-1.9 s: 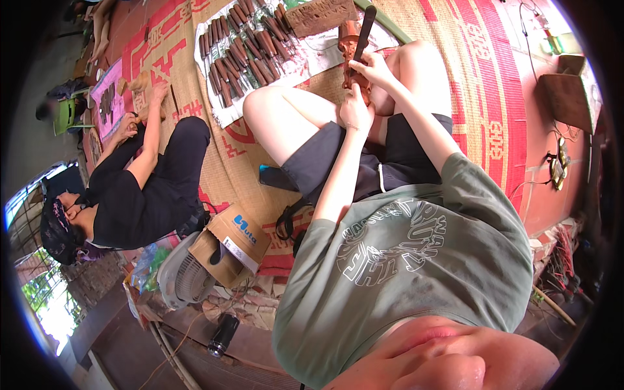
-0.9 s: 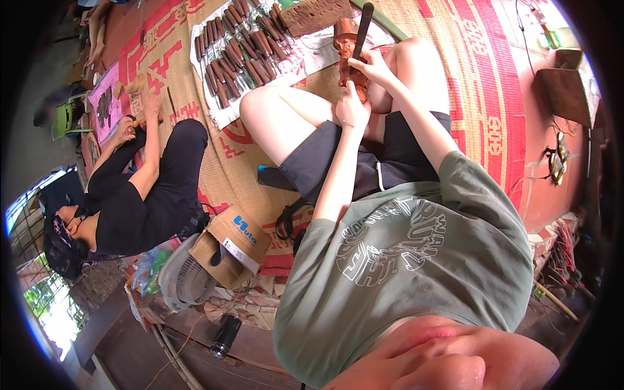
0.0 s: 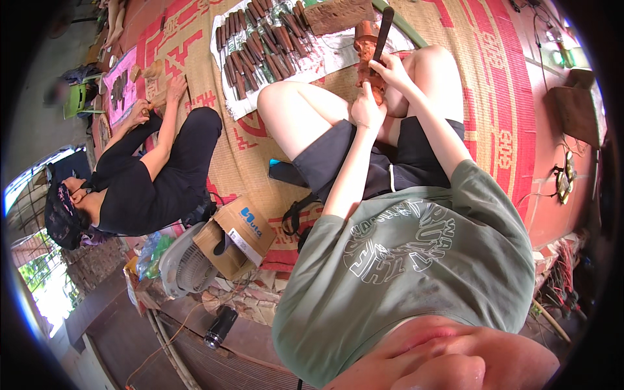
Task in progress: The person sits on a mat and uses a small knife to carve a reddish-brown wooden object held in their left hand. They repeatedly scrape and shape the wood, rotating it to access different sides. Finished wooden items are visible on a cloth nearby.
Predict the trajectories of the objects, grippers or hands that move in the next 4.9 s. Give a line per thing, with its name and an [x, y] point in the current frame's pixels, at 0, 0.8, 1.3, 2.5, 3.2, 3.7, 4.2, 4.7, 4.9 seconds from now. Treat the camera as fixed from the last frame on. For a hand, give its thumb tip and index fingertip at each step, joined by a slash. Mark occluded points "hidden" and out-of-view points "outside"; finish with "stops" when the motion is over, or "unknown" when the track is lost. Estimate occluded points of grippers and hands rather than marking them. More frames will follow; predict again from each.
dark-handled carving knife: [380, 43] [381, 39] [378, 39] [376, 41] [377, 40] [366, 41] [382, 44] [400, 43] [401, 41]
right hand: [370, 64]/[372, 62] [370, 57]/[374, 54] [368, 60]/[369, 54] [367, 63]/[367, 59] [366, 60]/[365, 59] [363, 64]/[361, 59] [369, 60]/[370, 60] [380, 57]/[382, 62] [380, 56]/[382, 60]

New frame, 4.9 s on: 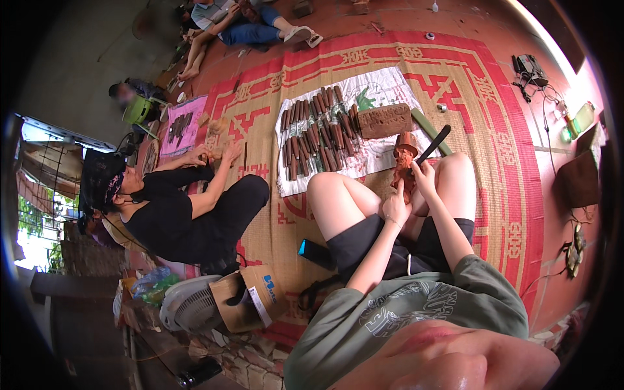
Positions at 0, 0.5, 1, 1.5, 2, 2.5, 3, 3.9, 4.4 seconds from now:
dark-handled carving knife: [430, 149] [434, 157] [434, 155] [431, 156] [429, 156] [431, 157] [427, 152] [422, 148] [417, 141]

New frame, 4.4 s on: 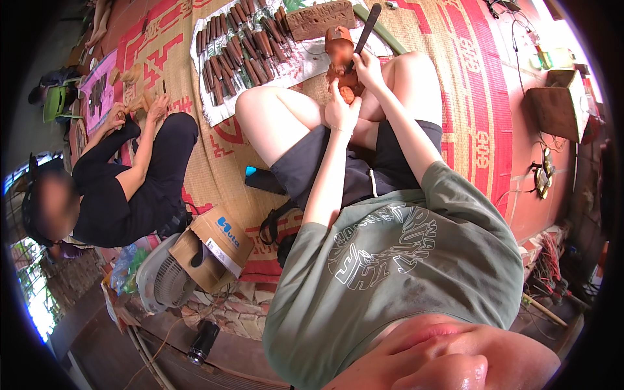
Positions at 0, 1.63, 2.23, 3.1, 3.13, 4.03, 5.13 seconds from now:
dark-handled carving knife: [364, 38] [381, 43] [379, 57] [378, 52] [375, 51] [370, 47] [360, 47]
right hand: [351, 56]/[353, 57] [359, 63]/[360, 62] [357, 72]/[361, 68] [357, 67]/[358, 68] [356, 68]/[358, 68] [353, 63]/[354, 61] [350, 68]/[350, 66]

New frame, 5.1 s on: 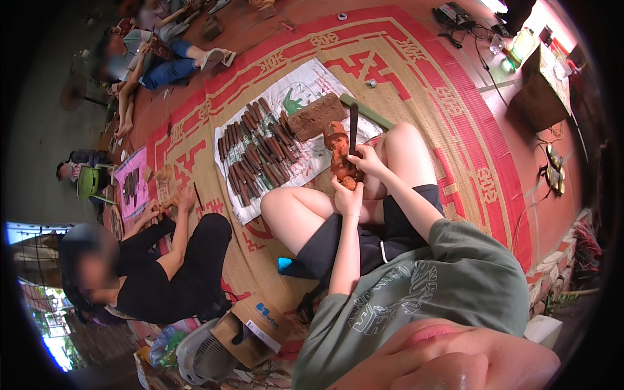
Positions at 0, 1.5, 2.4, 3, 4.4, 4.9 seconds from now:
right hand: [349, 157]/[349, 155] [347, 155]/[347, 150] [350, 149]/[350, 144] [351, 147]/[350, 142] [349, 153]/[349, 149] [347, 155]/[348, 150]

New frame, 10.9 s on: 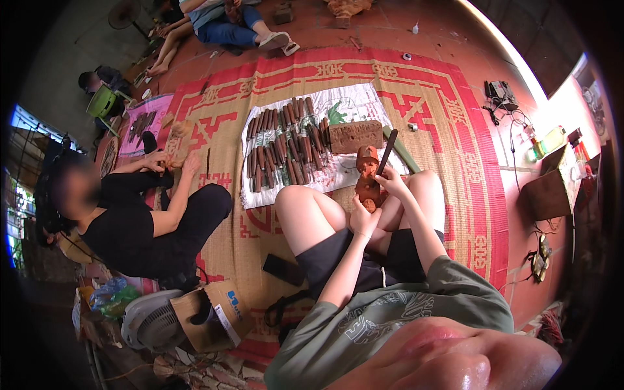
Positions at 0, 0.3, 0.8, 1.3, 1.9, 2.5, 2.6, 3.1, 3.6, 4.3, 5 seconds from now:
dark-handled carving knife: [385, 158] [384, 157] [382, 159] [381, 156] [386, 157] [390, 162] [390, 161] [408, 161] [404, 174] [400, 173] [390, 143]
left hand: [378, 208]/[358, 194] [379, 208]/[358, 195] [378, 208]/[357, 195] [377, 208]/[357, 194] [379, 209]/[359, 194] [377, 208]/[356, 193] [378, 207]/[357, 192] [375, 204]/[356, 196] [375, 200]/[376, 203] [382, 202]/[383, 208] [380, 204]/[381, 206]
right hand: [374, 175]/[372, 169] [375, 179]/[373, 174] [372, 179]/[372, 175] [374, 178]/[377, 175] [377, 174]/[377, 168] [378, 178]/[378, 173] [381, 176]/[381, 170] [391, 168]/[391, 168] [393, 178]/[393, 180] [388, 180]/[389, 179] [375, 156]/[379, 156]

